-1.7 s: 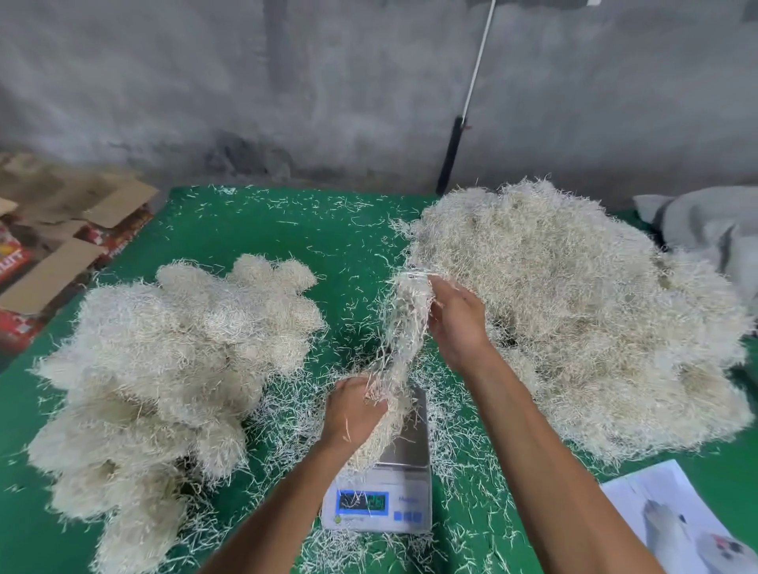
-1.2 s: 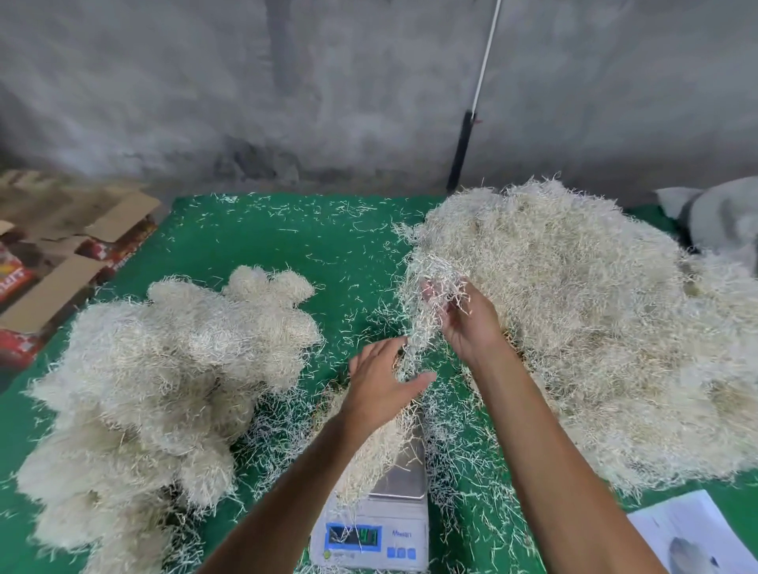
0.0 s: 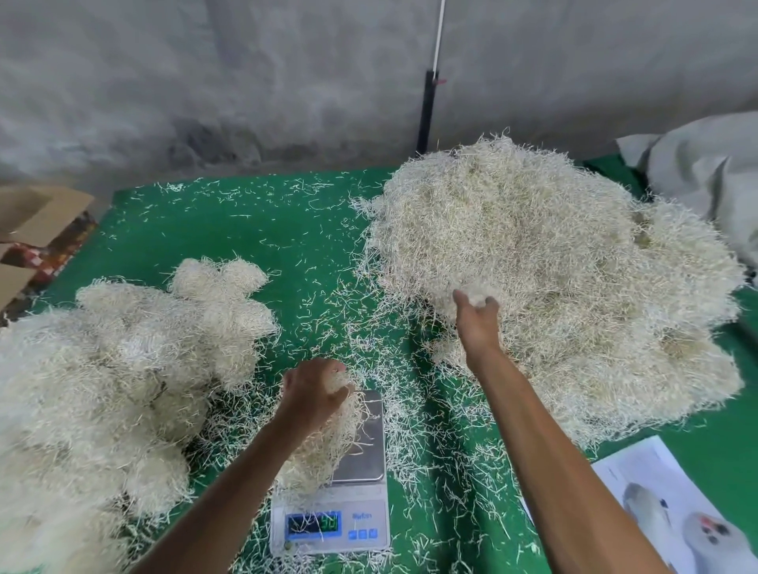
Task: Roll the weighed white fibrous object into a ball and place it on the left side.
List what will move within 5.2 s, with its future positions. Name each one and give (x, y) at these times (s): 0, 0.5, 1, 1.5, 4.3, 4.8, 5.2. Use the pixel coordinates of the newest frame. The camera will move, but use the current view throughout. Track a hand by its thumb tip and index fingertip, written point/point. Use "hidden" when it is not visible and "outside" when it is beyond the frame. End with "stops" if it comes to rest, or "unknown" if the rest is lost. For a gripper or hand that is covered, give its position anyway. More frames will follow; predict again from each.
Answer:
white fiber bundle: (322, 436) (305, 440) (282, 450) (279, 447) (9, 515) outside outside
left hand: (350, 387)/(341, 367) (326, 433)/(292, 383) (286, 486)/(249, 421) (299, 497)/(256, 418) (36, 457)/(81, 455) outside (28, 423)/(14, 423)
right hand: (456, 289)/(477, 297) (410, 384)/(405, 377) (369, 412)/(367, 409) (328, 393)/(344, 395) (22, 479)/(63, 490) outside (4, 432)/(2, 422)

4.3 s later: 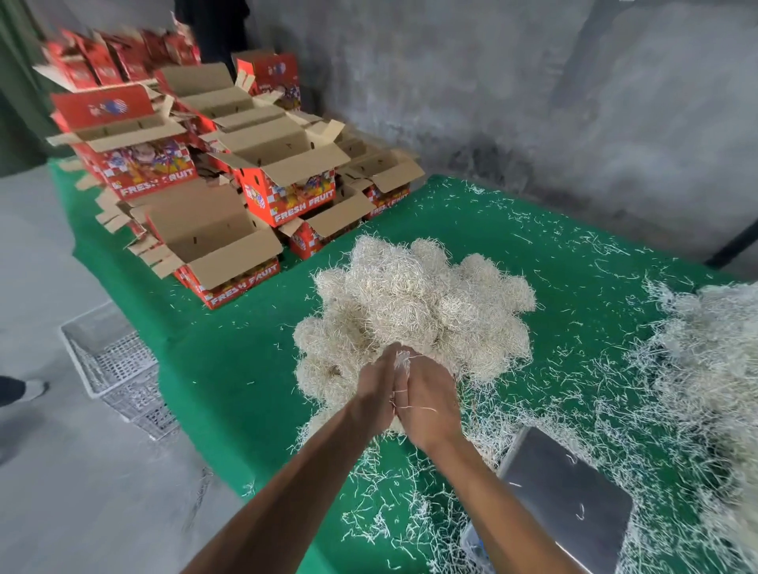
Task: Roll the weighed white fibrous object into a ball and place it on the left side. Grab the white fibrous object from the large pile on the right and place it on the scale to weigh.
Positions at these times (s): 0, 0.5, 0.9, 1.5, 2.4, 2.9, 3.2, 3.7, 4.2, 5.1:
white fiber bundle: (400, 376) (331, 309) (355, 301) (380, 315) hidden hidden hidden hidden hidden hidden
white fiber bundle: hidden hidden hidden hidden hidden hidden (734, 512) (667, 450) (558, 432) (565, 467)
left hand: (401, 345)/(412, 361) (333, 279)/(320, 297) (368, 311)/(357, 304) (386, 313)/(385, 299) outside (757, 511)/outside (726, 503)/(723, 465) (667, 452)/(662, 431) (534, 410)/(546, 421) (504, 440)/(502, 443)
right hand: (407, 358)/(403, 378) (352, 331)/(351, 324) (376, 312)/(373, 304) (398, 325)/(399, 309) outside (738, 509)/outside (719, 515)/(737, 505) (679, 465)/(679, 441) (611, 423)/(607, 406) (603, 466)/(621, 468)

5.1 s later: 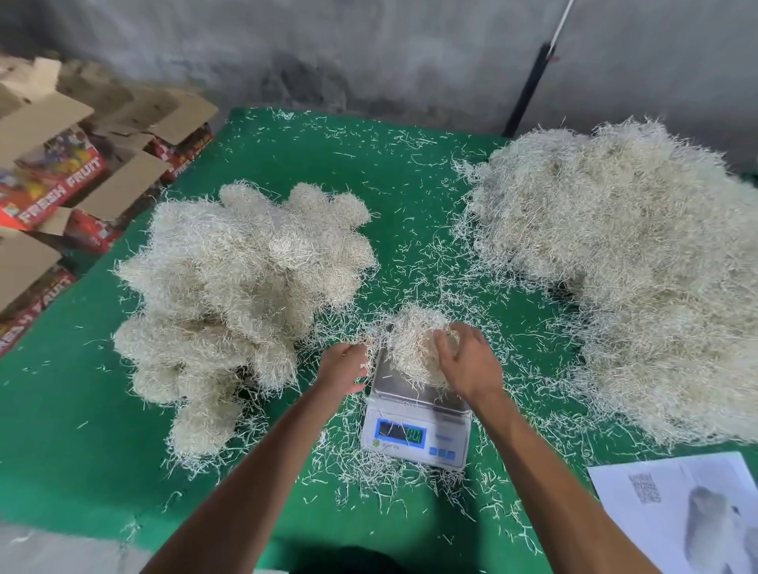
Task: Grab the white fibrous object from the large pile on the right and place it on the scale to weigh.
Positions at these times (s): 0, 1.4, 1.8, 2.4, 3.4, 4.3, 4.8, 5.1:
white fiber bundle: (417, 343) (420, 345) (420, 345) (420, 345) (427, 350) (419, 347) (411, 340) (369, 316)
left hand: (363, 347)/(364, 349) (369, 349)/(372, 348) (349, 364)/(353, 342) (347, 336)/(352, 327) (411, 332)/(407, 306) (372, 325)/(372, 326) (392, 298)/(383, 304) (368, 280)/(373, 293)
right hand: (437, 329)/(454, 323) (449, 343)/(479, 328) (452, 334)/(476, 325) (463, 325)/(481, 320) (497, 316)/(505, 312) (476, 323)/(484, 318) (425, 320)/(443, 314) (372, 300)/(367, 298)

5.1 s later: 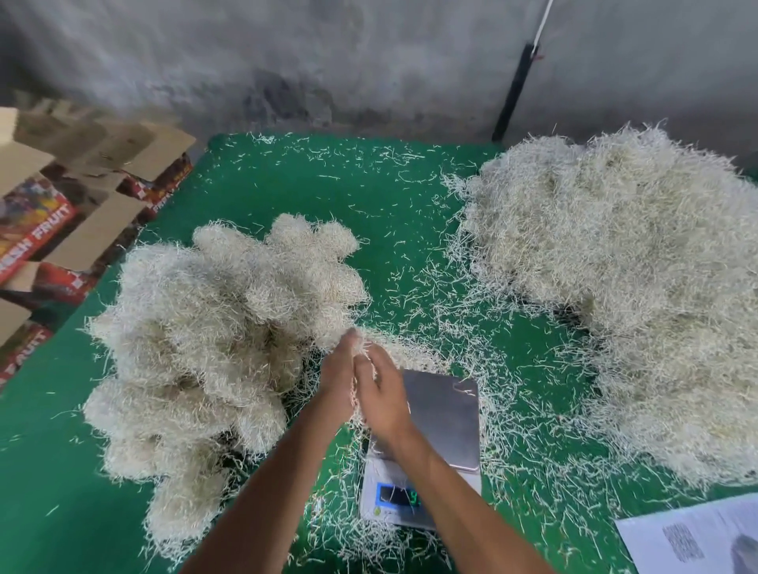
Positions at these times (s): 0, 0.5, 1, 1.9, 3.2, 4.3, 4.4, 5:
white fiber bundle: (360, 369) (323, 330) (295, 362) (197, 310) hidden hidden hidden hidden
left hand: (356, 330)/(363, 340) (299, 308)/(323, 315) (293, 349)/(320, 355) (185, 286)/(216, 287) (436, 267)/(412, 236) (709, 310)/(671, 294) (714, 319)/(679, 300) (679, 321)/(666, 316)
right hand: (361, 354)/(356, 349) (300, 318)/(329, 285) (279, 357)/(281, 344) (167, 290)/(165, 275) (454, 273)/(484, 252) (712, 343)/outside (687, 350)/(733, 340) (664, 330)/(655, 341)

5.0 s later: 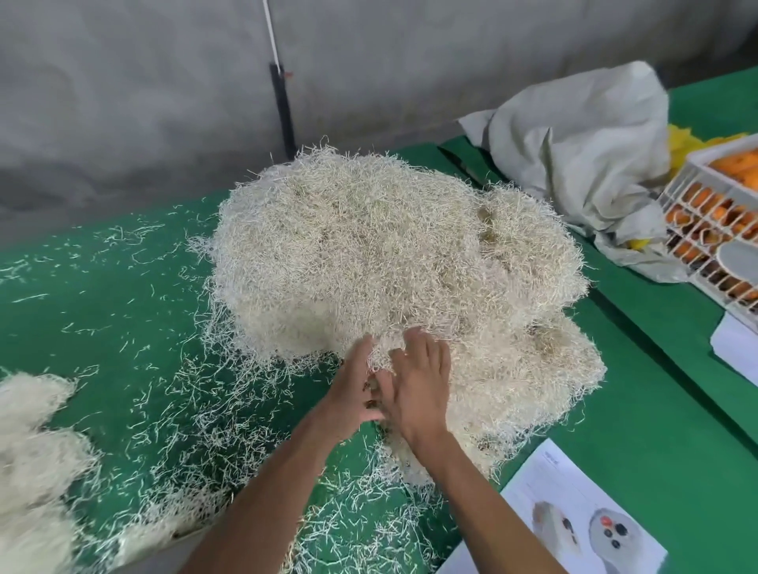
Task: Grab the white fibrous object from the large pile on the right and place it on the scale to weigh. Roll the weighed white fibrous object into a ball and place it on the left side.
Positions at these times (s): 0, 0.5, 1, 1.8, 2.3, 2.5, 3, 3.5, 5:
white fiber bundle: hidden (289, 397) (207, 447) (137, 533) (80, 511) (56, 519) (93, 499) (37, 558) outside
left hand: (387, 351)/(385, 342) (253, 385)/(248, 371) (131, 462)/(149, 419) outside/(103, 504) (48, 507)/(15, 471) (7, 525)/outside (9, 559)/(23, 533) outside outside
right hand: (384, 362)/(392, 367) (328, 441)/(361, 387) (225, 495)/(263, 405) (256, 474)/(237, 447) (324, 441)/(322, 428) (335, 437)/(339, 422) (191, 541)/(169, 444) (255, 457)/(227, 443) (252, 498)/(280, 479)

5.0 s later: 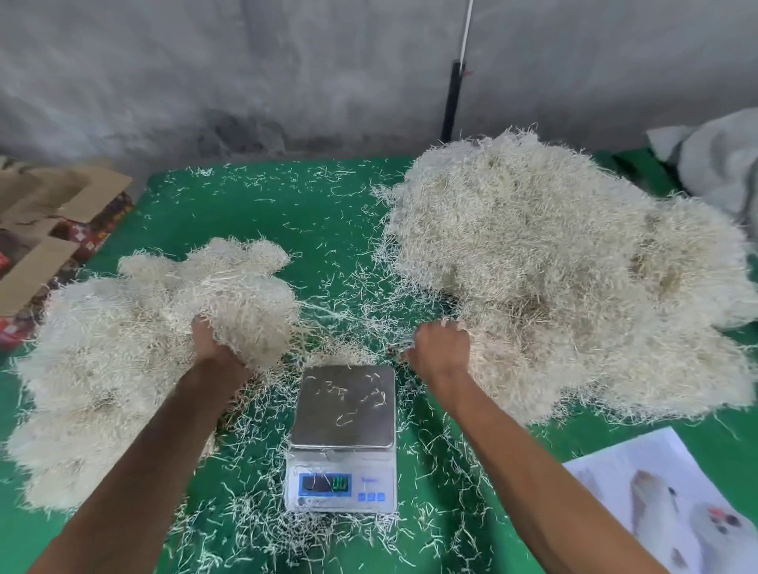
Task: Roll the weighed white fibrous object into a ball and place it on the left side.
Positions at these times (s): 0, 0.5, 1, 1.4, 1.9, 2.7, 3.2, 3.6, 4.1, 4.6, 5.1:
white fiber bundle: (246, 317) (246, 333) (245, 351) (291, 324) (273, 354) (271, 372) (322, 348) (302, 363) (311, 351) (320, 388) (321, 395)
right hand: (416, 351)/(438, 347) (303, 341)/(331, 328) (195, 303)/(241, 312) (312, 329)/(297, 317) (267, 337)/(261, 334) (283, 353)/(281, 354) (310, 330)/(346, 319) (288, 376)/(314, 357) (316, 361)/(331, 330) (316, 397)/(353, 353) (340, 408)/(392, 376)

